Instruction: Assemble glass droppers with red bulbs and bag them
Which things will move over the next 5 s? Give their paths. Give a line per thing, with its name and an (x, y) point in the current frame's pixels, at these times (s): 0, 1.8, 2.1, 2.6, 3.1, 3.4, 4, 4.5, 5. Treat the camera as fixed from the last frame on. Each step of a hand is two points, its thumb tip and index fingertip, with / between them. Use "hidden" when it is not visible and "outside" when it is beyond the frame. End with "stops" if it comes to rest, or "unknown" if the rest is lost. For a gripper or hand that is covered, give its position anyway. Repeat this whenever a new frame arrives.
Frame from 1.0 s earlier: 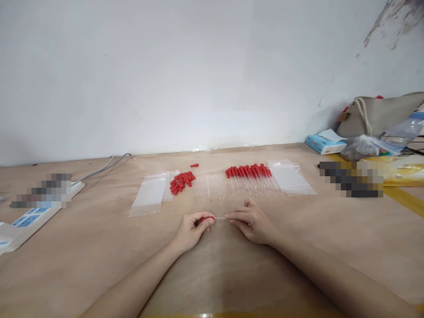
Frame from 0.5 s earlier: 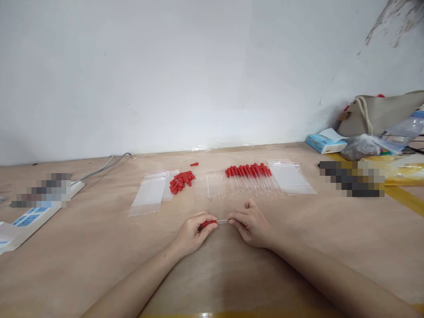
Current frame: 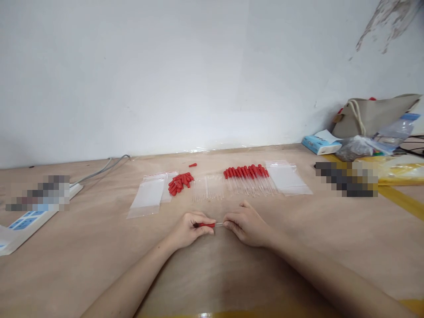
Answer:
red rubber bulb: (207, 225) (219, 175) stops
clear glass dropper tube: (221, 224) (224, 188) (224, 188) (224, 188) (224, 188) (224, 188) (224, 188) (224, 188) hidden
red rubber bulb: (193, 165) hidden (200, 158) (208, 212) (207, 213) (213, 222) (212, 227) (225, 192) (222, 175)
clear glass dropper tube: hidden (244, 194) (245, 194) (224, 208) (221, 215) (224, 220) (223, 225) (235, 202) (228, 182)
left hand: (215, 232)/(217, 226) (202, 159)/(200, 156) (202, 164)/(205, 160) (212, 216)/(213, 209) (212, 216)/(215, 214) (215, 223)/(220, 224) (219, 229)/(220, 233) (210, 216)/(211, 206) (213, 220)/(217, 219)
right hand: (228, 224)/(227, 229) (246, 197)/(249, 203) (249, 198)/(247, 195) (232, 213)/(227, 211) (230, 219)/(225, 219) (232, 219)/(225, 220) (233, 224)/(229, 228) (239, 205)/(240, 212) (226, 181)/(232, 188)

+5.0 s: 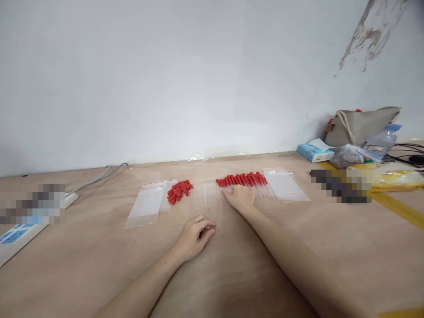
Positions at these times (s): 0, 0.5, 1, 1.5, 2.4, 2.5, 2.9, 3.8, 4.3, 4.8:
red rubber bulb: hidden hidden hidden (179, 184) (208, 221) (208, 222) (207, 222) (212, 235) (211, 231) (223, 183)
clear glass dropper tube: hidden (217, 197) (230, 217) (231, 219) (225, 216) (223, 218) (221, 221) (224, 232) (222, 228) (230, 192)
left hand: (213, 230)/(217, 228) (213, 230)/(217, 228) (192, 199)/(190, 200) (182, 182)/(180, 186) (212, 223)/(213, 222) (212, 224)/(213, 222) (212, 225)/(214, 223) (217, 236)/(219, 238) (216, 232)/(219, 233) (206, 225)/(208, 223)
right hand: (225, 189)/(232, 196) (221, 198)/(224, 203) (241, 220)/(243, 224) (236, 221)/(239, 224) (235, 220)/(228, 219) (233, 222)/(226, 221) (232, 225)/(226, 224) (233, 230)/(230, 233) (229, 228)/(229, 234) (233, 193)/(235, 199)

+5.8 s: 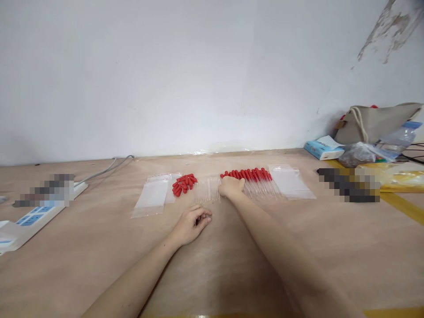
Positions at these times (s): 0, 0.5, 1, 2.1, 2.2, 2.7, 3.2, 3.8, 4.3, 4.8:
red rubber bulb: hidden (179, 189) (181, 185) (214, 212) (215, 213) (216, 222) (216, 225) (233, 177) (229, 176) hidden
clear glass dropper tube: (219, 192) (237, 208) (237, 208) (227, 213) (228, 214) (230, 221) (228, 225) (239, 187) hidden hidden
left hand: (210, 219)/(213, 217) (187, 188)/(183, 187) (184, 186)/(183, 185) (216, 214)/(219, 214) (216, 216)/(219, 215) (220, 224)/(224, 224) (223, 227)/(226, 228) (216, 220)/(219, 219) stops
right hand: (223, 187)/(223, 189) (247, 215)/(242, 211) (247, 217)/(239, 211) (237, 218)/(232, 217) (237, 219)/(232, 219) (239, 221)/(230, 221) (235, 224)/(232, 227) (241, 189)/(243, 196) (229, 185)/(233, 191) (219, 188)/(222, 191)

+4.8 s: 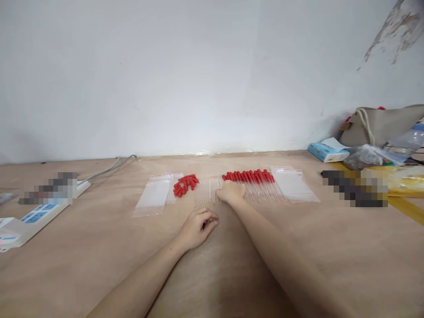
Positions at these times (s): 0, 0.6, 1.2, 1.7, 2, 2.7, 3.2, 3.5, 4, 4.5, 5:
red rubber bulb: hidden (181, 192) (177, 187) (216, 217) (215, 215) (217, 218) (218, 224) (218, 224) (227, 192) (224, 178) (221, 177)
clear glass dropper tube: (217, 192) (237, 214) (238, 215) (237, 211) (233, 214) (230, 219) (228, 224) (228, 224) (236, 204) (225, 186) (220, 186)
left hand: (216, 221)/(219, 221) (185, 193)/(183, 192) (181, 190)/(178, 191) (217, 221)/(220, 216) (216, 217)/(220, 215) (220, 221)/(223, 220) (222, 227)/(225, 228) (222, 226)/(225, 226) (212, 215)/(213, 206) (214, 221)/(218, 218) (214, 222)/(218, 218)
right hand: (220, 189)/(223, 192) (246, 218)/(246, 222) (245, 217)/(246, 221) (248, 213)/(242, 210) (243, 217)/(235, 214) (239, 222)/(230, 221) (236, 224)/(231, 227) (233, 223)/(229, 228) (239, 207)/(239, 213) (225, 188)/(227, 193) (220, 186)/(222, 189)

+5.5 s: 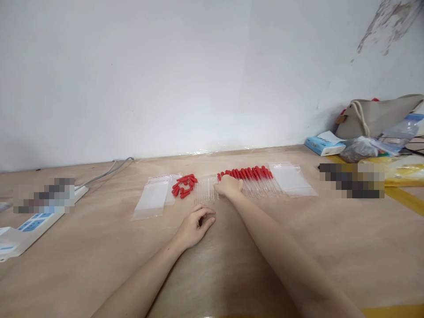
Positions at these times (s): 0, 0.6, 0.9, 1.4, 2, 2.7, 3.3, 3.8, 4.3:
red rubber bulb: hidden hidden (186, 189) (199, 201) (200, 199) (217, 214) (216, 216) (220, 224) (218, 227)
clear glass dropper tube: (216, 190) (242, 201) (240, 202) (237, 207) (236, 209) (233, 211) (230, 217) (232, 223) (230, 226)
left hand: (212, 218)/(216, 215) (189, 190)/(190, 189) (188, 188)/(188, 187) (185, 188)/(188, 185) (199, 200)/(196, 202) (219, 216)/(223, 218) (219, 219)/(223, 216) (223, 225)/(227, 227) (225, 229)/(227, 231)
right hand: (218, 185)/(221, 188) (252, 209)/(243, 202) (251, 209)/(243, 205) (247, 213)/(241, 212) (247, 214)/(241, 213) (246, 216)/(240, 215) (242, 221)/(237, 221) (242, 221)/(236, 223) (238, 224)/(235, 229)

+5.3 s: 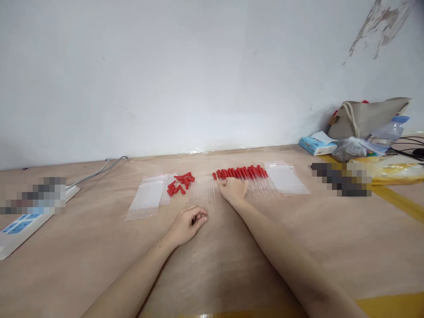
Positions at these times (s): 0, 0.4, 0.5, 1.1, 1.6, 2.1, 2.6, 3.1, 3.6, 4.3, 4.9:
red rubber bulb: hidden hidden hidden hidden (181, 180) (201, 204) (209, 209) (212, 212) (214, 218) (224, 195) (219, 174)
clear glass dropper tube: hidden (211, 191) (211, 191) (229, 197) (239, 202) (232, 208) (228, 205) (227, 211) (227, 216) (237, 197) (222, 184)
red rubber bulb: hidden hidden hidden hidden hidden (208, 202) (216, 205) (216, 205) (216, 205) (216, 206) (212, 205)
left hand: (206, 217)/(207, 217) (206, 218)/(208, 217) (206, 218)/(208, 216) (189, 192)/(186, 196) (185, 178)/(183, 185) (202, 206)/(201, 209) (218, 210)/(218, 208) (218, 213)/(219, 211) (222, 219)/(222, 219) (216, 210)/(220, 207) (212, 207)/(218, 202)
right hand: (222, 182)/(225, 188) (215, 185)/(217, 187) (215, 186)/(217, 187) (236, 203)/(234, 203) (247, 210)/(239, 202) (240, 211)/(236, 211) (237, 209)/(233, 208) (235, 213)/(230, 213) (235, 215)/(231, 218) (238, 194)/(240, 201) (224, 181)/(225, 184)

